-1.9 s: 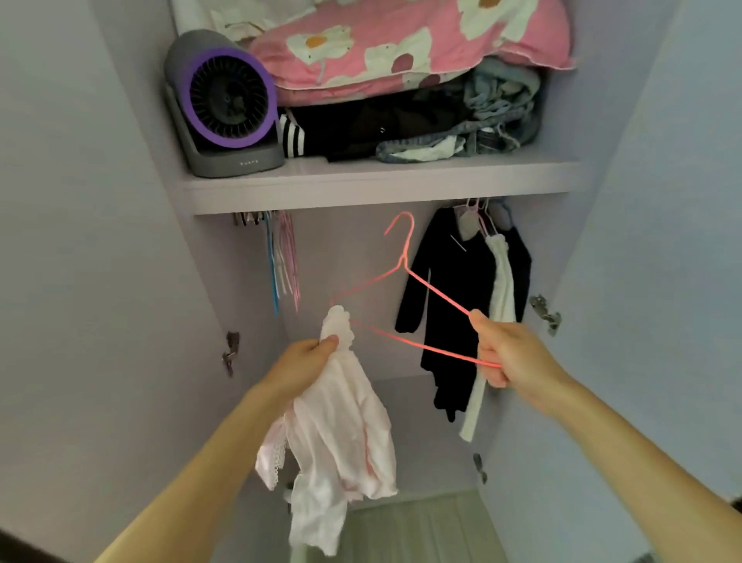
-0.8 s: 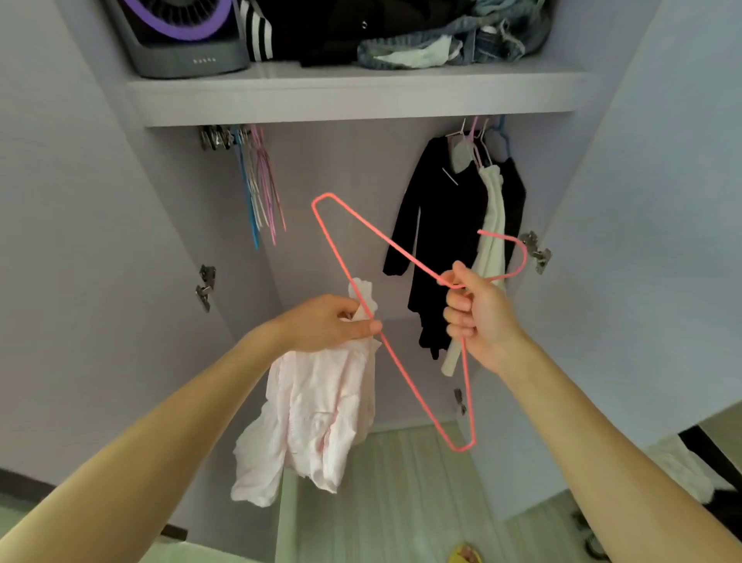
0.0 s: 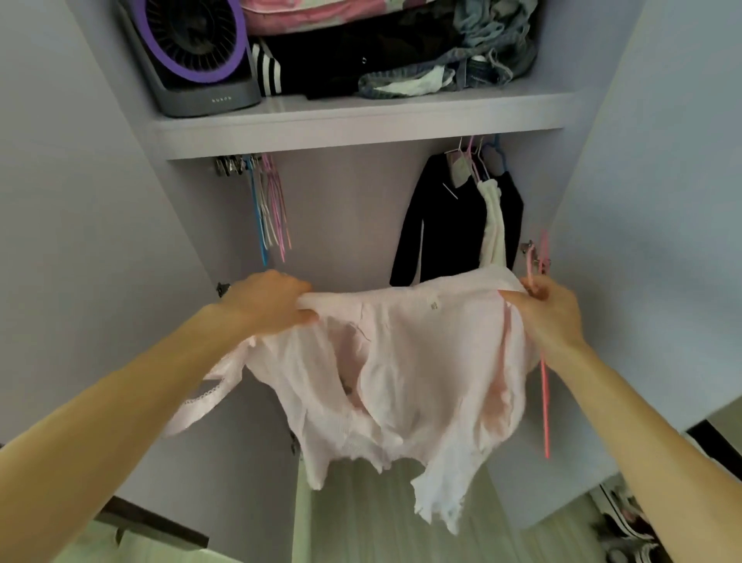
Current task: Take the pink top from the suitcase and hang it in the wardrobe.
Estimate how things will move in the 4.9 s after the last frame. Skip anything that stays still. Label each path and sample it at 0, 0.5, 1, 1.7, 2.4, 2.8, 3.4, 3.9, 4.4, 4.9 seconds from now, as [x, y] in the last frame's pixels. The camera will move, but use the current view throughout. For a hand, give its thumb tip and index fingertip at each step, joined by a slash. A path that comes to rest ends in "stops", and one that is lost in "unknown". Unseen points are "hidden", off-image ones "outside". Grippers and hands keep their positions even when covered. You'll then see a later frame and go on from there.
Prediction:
pale pink frilly top: [394, 366] [412, 330] [374, 366] [453, 363] [404, 313] [415, 332] [458, 301] [447, 296] [453, 334] [422, 319]
coral wire hanger: [543, 337] [540, 314] [508, 339] [493, 295] [464, 271] [413, 255] [476, 243] [447, 226] [434, 261] [431, 243]
left hand: [320, 316]/[302, 311] [366, 247]/[366, 263] [390, 267]/[389, 278] [456, 255]/[425, 251] [429, 206]/[418, 212] [337, 227]/[345, 220] [429, 227]/[406, 240] [354, 265]/[356, 225] [450, 225]/[432, 250] [445, 225]/[423, 237]
right hand: [502, 289]/[508, 292] [512, 286]/[517, 266] [502, 312]/[493, 314] [496, 260]/[486, 258] [415, 305]/[422, 317] [471, 246]/[470, 257] [508, 182]/[510, 218] [519, 198]/[529, 230] [482, 219]/[485, 239] [523, 232]/[515, 229]

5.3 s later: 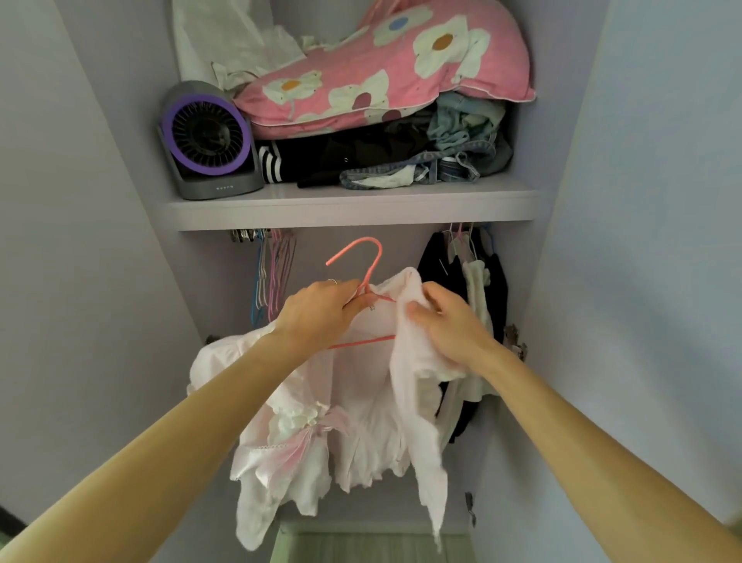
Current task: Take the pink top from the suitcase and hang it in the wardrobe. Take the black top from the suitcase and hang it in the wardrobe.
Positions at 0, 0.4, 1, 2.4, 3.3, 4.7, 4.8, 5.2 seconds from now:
pale pink frilly top: [348, 400] [359, 407] [362, 402] [383, 373] [422, 343] [397, 277] stops
coral wire hanger: [362, 313] [359, 314] [373, 309] [381, 302] [415, 281] [414, 244] stops
left hand: [373, 292]/[361, 301] [378, 289]/[360, 299] [329, 288]/[302, 315] [371, 276]/[374, 285] [366, 222]/[358, 188] [422, 308]/[433, 274] [466, 362]/[482, 332] outside
right hand: [406, 308]/[405, 312] [386, 323]/[391, 316] [405, 308]/[414, 298] [435, 310]/[432, 307] [446, 282]/[455, 286] [489, 345]/[499, 338] [527, 416]/[533, 401] outside

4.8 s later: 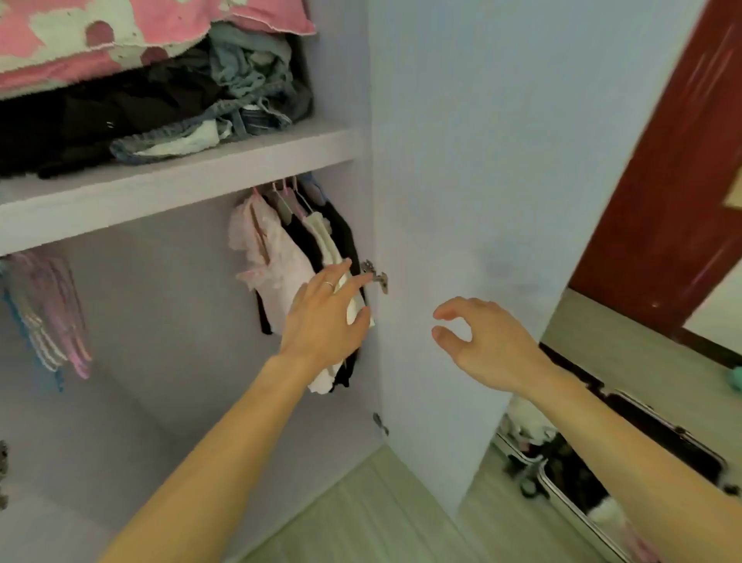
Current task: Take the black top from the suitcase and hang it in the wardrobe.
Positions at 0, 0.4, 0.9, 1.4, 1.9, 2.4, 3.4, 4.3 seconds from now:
black long-sleeved top: hidden [592, 455] [592, 455] [592, 455] [592, 455] [601, 452] [707, 300] [356, 454]
left hand: [367, 307]/[368, 274] [629, 460]/[641, 441] [705, 462]/[706, 450] [629, 395]/[629, 391] [569, 432]/[569, 424] [558, 461]/[559, 448] outside/[716, 315] [300, 433]/[292, 467]
right hand: [435, 326]/[431, 312] [682, 494]/[674, 477] outside [722, 430]/[725, 425] [622, 454]/[630, 440] [622, 460]/[622, 456] outside [400, 342]/[389, 345]

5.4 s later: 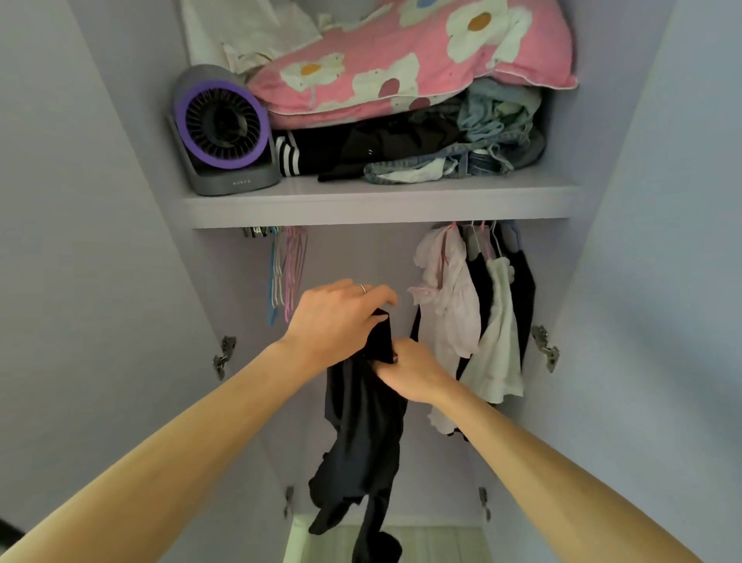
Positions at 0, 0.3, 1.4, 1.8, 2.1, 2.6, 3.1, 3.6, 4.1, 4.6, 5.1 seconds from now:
black long-sleeved top: [362, 430] [376, 418] [374, 420] [390, 441] [371, 434] [367, 473] [318, 411] [176, 385] [174, 390] [188, 401] [275, 437]
light pink notched hanger: hidden hidden hidden hidden hidden hidden hidden [281, 266] [293, 266] [329, 271] [342, 325]
left hand: [378, 319]/[387, 306] [302, 308]/[319, 297] [286, 363]/[292, 366] [276, 371]/[284, 377] [318, 357]/[321, 364] [401, 404]/[384, 380] [285, 322]/[276, 331] [130, 299]/[134, 297] [159, 291]/[156, 275] [147, 307]/[162, 305] [273, 363]/[281, 364]
right hand: [374, 363]/[390, 368] [423, 385]/[408, 375] [459, 348]/[444, 341] [466, 353]/[478, 360] [424, 356]/[429, 382] [375, 330]/[374, 342] [350, 321]/[348, 333] [291, 291]/[298, 292] [296, 288]/[297, 300] [329, 276]/[325, 304] [385, 365]/[412, 392]

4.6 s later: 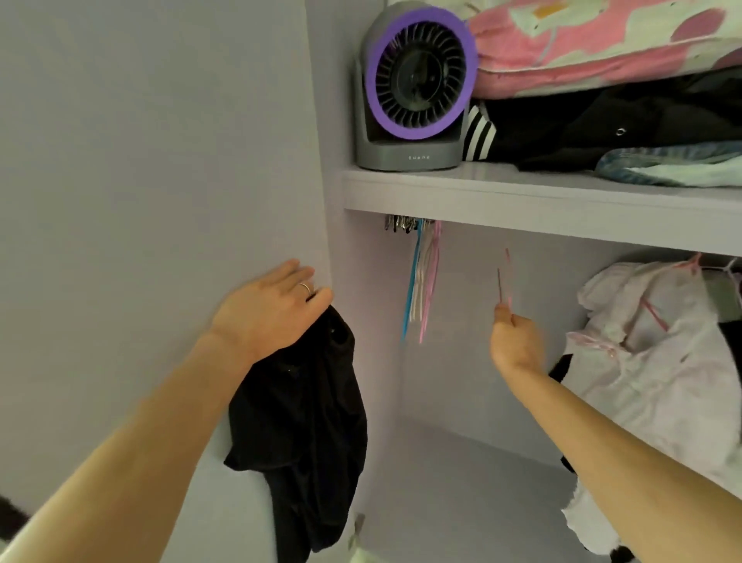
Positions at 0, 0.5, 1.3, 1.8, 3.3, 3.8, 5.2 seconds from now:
black long-sleeved top: [304, 430] [408, 533] outside outside outside outside outside
light pink notched hanger: [506, 296] [579, 407] outside outside outside outside outside
left hand: [286, 293]/[301, 294] [424, 417]/[429, 417] outside outside outside outside outside
right hand: [505, 303]/[489, 339] [646, 505]/outside outside outside outside outside outside

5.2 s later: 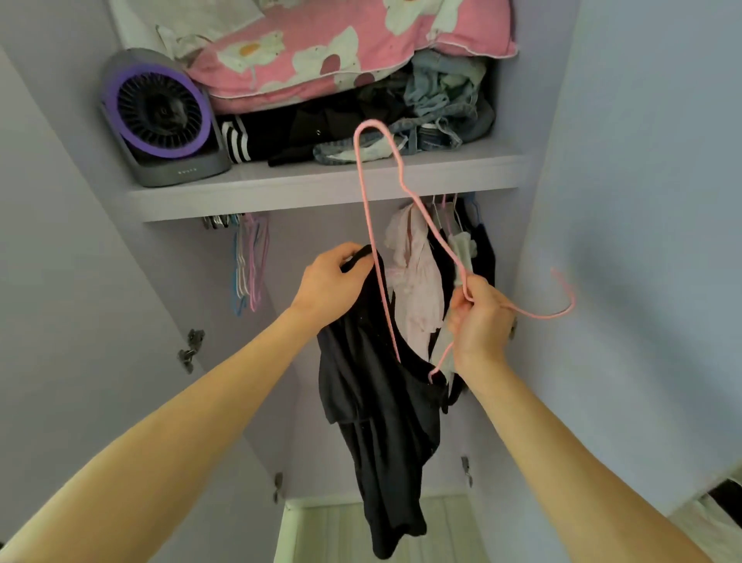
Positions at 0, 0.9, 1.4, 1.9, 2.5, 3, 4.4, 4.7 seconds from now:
black long-sleeved top: [377, 400] [367, 380] [371, 400] [374, 414] [365, 373] [376, 311] [384, 311] [384, 311]
light pink notched hanger: [429, 296] [386, 283] [377, 299] [354, 295] [336, 286] [374, 238] [375, 227] hidden
left hand: [368, 251]/[377, 258] [327, 278]/[327, 300] [322, 265]/[311, 280] [303, 287]/[303, 298] [303, 230]/[297, 184] [324, 218]/[312, 185] [453, 445]/[466, 432] outside
right hand: [463, 277]/[462, 299] [379, 257]/[395, 280] [369, 273]/[390, 296] [403, 280]/[412, 291] [403, 280]/[415, 296] [412, 263]/[421, 261] [484, 466]/[485, 439] outside

